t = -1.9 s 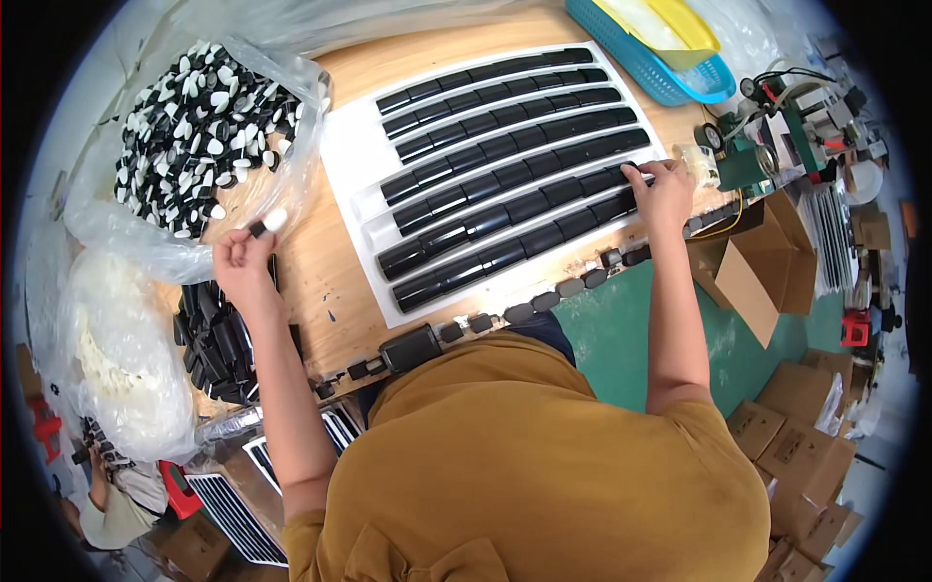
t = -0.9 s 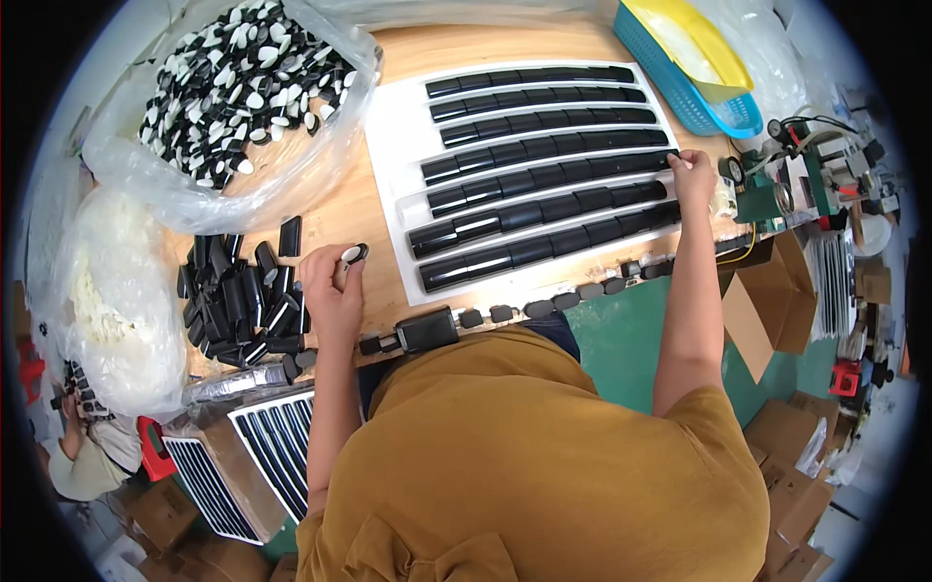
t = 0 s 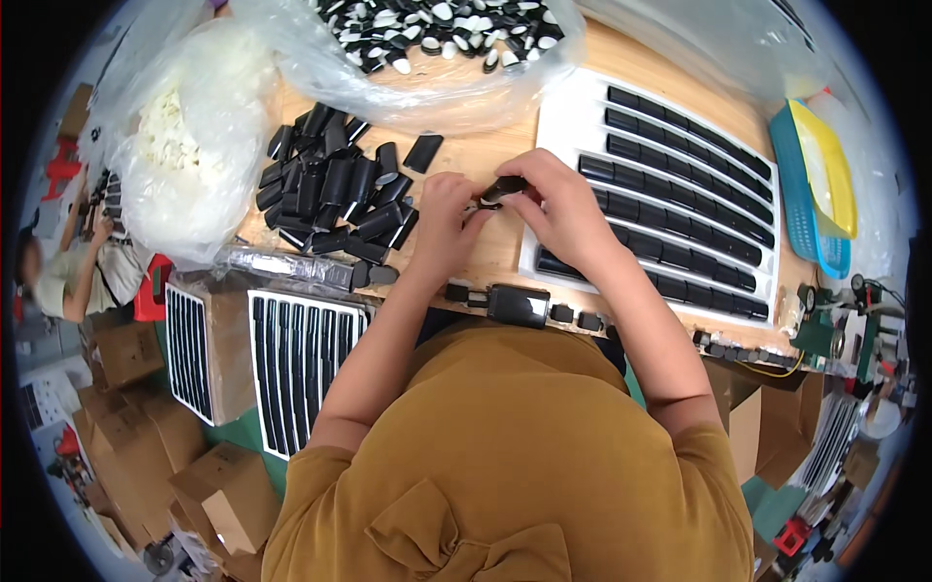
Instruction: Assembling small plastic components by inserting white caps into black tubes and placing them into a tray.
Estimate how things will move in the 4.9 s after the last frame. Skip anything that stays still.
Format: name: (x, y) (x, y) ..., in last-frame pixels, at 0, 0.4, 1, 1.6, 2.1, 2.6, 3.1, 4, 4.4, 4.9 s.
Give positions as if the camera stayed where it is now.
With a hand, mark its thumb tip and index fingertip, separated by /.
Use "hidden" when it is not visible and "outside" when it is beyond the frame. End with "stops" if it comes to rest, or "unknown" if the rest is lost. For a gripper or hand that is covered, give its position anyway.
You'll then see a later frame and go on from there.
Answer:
black cap with white tip: hidden hidden hidden hidden (484, 49) (473, 106) (471, 176) (474, 189) (485, 195) (487, 204)
glossy black tube: (505, 186) (487, 199) (481, 201) (557, 168) (777, 274) (767, 272) (761, 280) stops
glossy black tube: (751, 255) (751, 255) (751, 255) (751, 255) (751, 255) (751, 255) (751, 255) (741, 238) (748, 200) (492, 193)
glossy black tube: (734, 247) (734, 247) (734, 247) (734, 247) (734, 247) (734, 247) (734, 247) (734, 247) (723, 221) (725, 229)
left hand: (487, 213)/(484, 190) (487, 214)/(486, 192) (485, 218)/(473, 197) (482, 146)/(491, 131) (484, 54)/(479, 48) (465, 110)/(463, 106) (463, 183)/(462, 174) (469, 203)/(466, 185) (483, 207)/(481, 190) (486, 213)/(481, 193)
right hand: (513, 199)/(504, 173) (505, 210)/(489, 190) (501, 217)/(482, 194) (559, 184)/(559, 156) (776, 277)/(783, 289) (771, 282)/(778, 279) (767, 260)/(776, 253) (735, 232)/(752, 244) (730, 195)/(748, 186) (508, 202)/(491, 181)

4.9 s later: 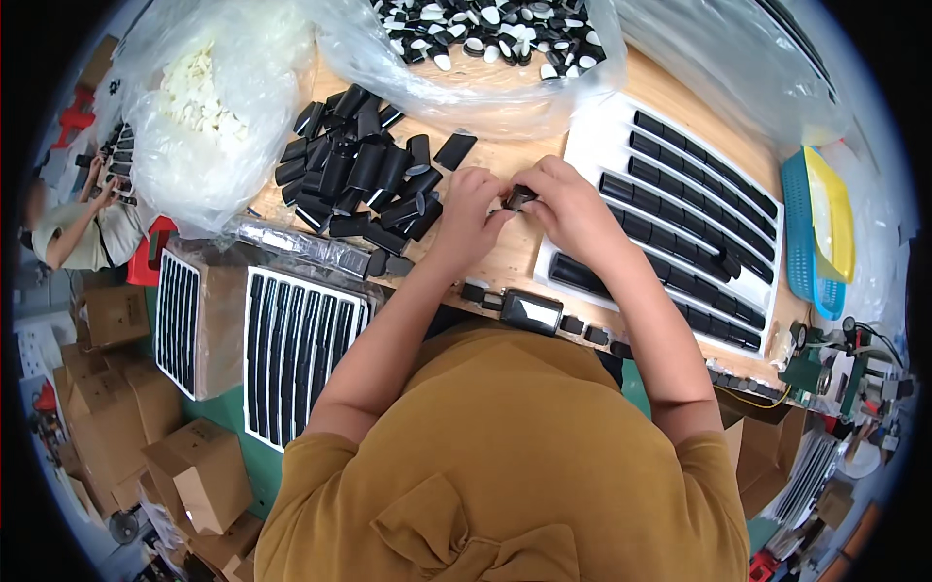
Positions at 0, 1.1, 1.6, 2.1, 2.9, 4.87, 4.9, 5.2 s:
black cap with white tip: hidden hidden hidden (496, 129) (511, 195) hidden hidden hidden
black cap with white tip: hidden hidden hidden hidden hidden (523, 48) (519, 48) (513, 145)
glossy black tube: (523, 194) (601, 164) (778, 289) (766, 279) (766, 289) stops
glossy black tube: (728, 262) (728, 262) (728, 262) (728, 262) (595, 186) (749, 272) stops
left hand: (507, 213)/(506, 194) (466, 76)/(478, 68) (445, 43)/(448, 37) (497, 135)/(494, 126) (503, 204)/(510, 187) (531, 62)/(516, 55) (527, 60)/(515, 54) (516, 154)/(510, 142)
right hand: (533, 205)/(520, 182) (602, 185)/(607, 159) (779, 288)/(787, 298) (765, 267)/(771, 280) (593, 200)/(597, 172) (755, 273)/(762, 285) (756, 273)/(764, 284) (718, 257)/(733, 266)

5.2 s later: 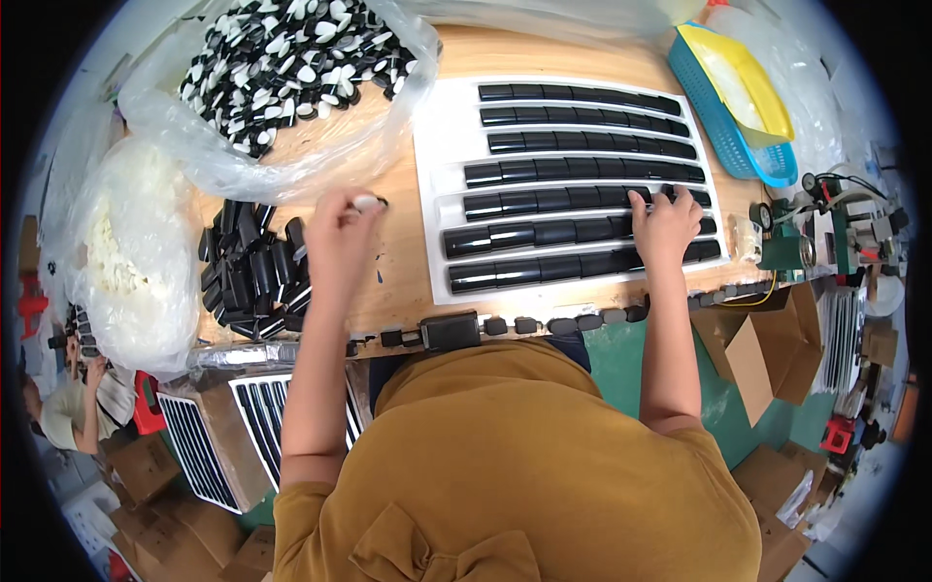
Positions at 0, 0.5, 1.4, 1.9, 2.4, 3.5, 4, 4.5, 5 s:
black cap with white tip: (370, 202) (389, 252) hidden hidden hidden hidden hidden hidden hidden
black cap with white tip: hidden hidden hidden hidden (301, 113) (393, 252) hidden hidden hidden
black cap with white tip: hidden hidden hidden hidden hidden hidden hidden (324, 101) (356, 210)
glossy black tube: (641, 196) (458, 211) (379, 259) (410, 223) (647, 192) (647, 208) stops
glossy black tube: (615, 196) (615, 196) (615, 196) (615, 196) (615, 196) (393, 243) (392, 251) (449, 199) (623, 194)
left hand: (376, 210)/(366, 201) (394, 261)/(386, 244) (389, 270)/(377, 249) (297, 123)/(297, 102) (303, 119)/(296, 120) (395, 261)/(387, 244) (340, 221)/(345, 203) (322, 101)/(316, 101) (345, 206)/(342, 200)
right hand: (634, 195)/(655, 196) (473, 218)/(470, 188) (398, 263)/(381, 249) (427, 227)/(419, 205) (652, 186)/(671, 187) (409, 250)/(391, 232) (406, 262)/(387, 244) (467, 209)/(466, 185) (630, 189)/(647, 188)

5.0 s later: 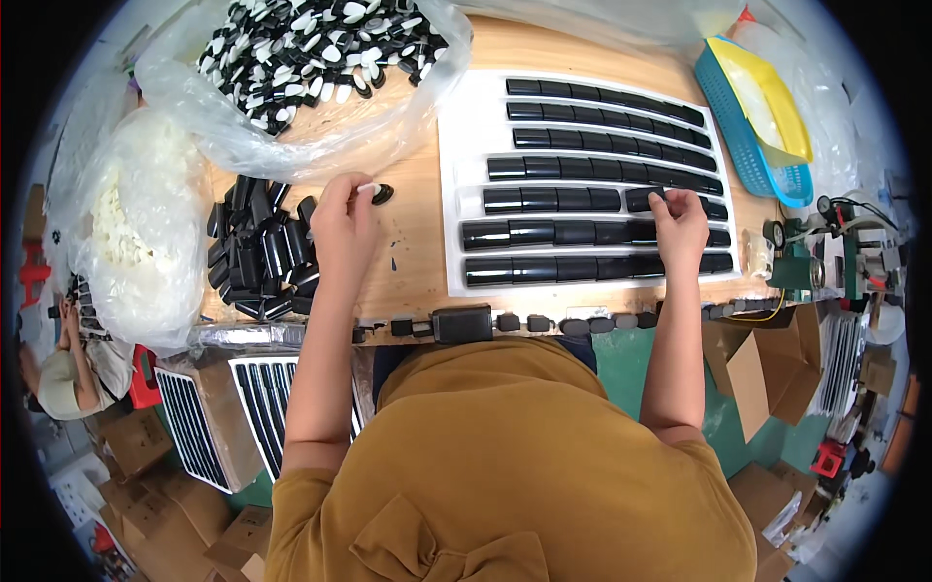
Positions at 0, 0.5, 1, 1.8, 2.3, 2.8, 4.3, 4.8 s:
black cap with white tip: (376, 192) (398, 218) (398, 214) (397, 211) (391, 221) (397, 233) hidden hidden
glossy black tube: (606, 199) (606, 199) (692, 195) (714, 186) (690, 172) (401, 224) (416, 230) (412, 228)
left hand: (365, 187)/(363, 180) (399, 227)/(392, 215) (399, 220)/(395, 212) (400, 221)/(394, 210) (389, 229)/(385, 217) (407, 242)/(395, 221) (418, 244)/(407, 228) (411, 239)/(404, 219)
right hand: (650, 195)/(667, 196) (602, 198)/(622, 191) (675, 182)/(690, 184) (705, 178)/(716, 183) (670, 169)/(684, 166) (416, 230)/(405, 211) (433, 234)/(421, 219) (428, 236)/(414, 221)

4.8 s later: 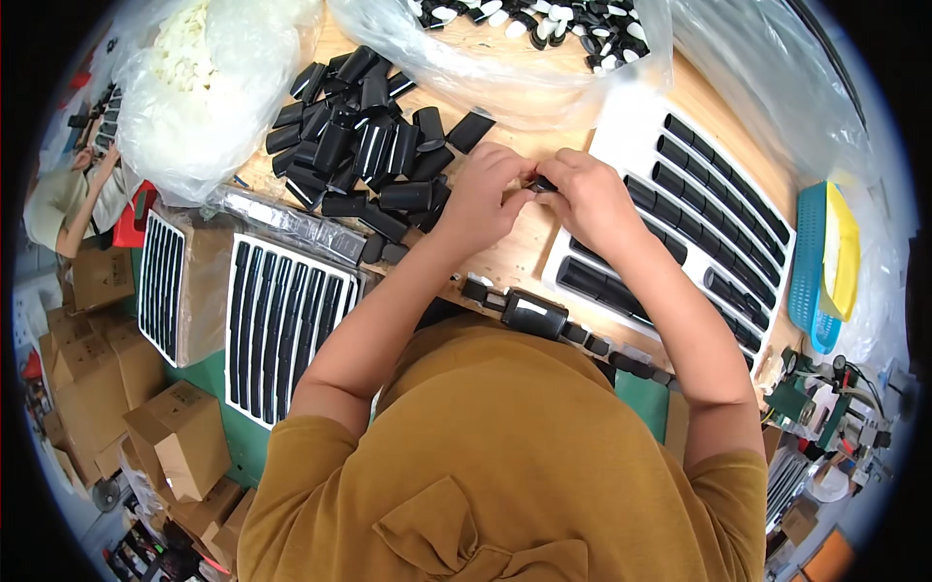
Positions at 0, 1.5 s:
left hand: (526, 193)/(533, 170) (527, 172)/(526, 161)
right hand: (546, 198)/(542, 178) (675, 244)/(691, 227)

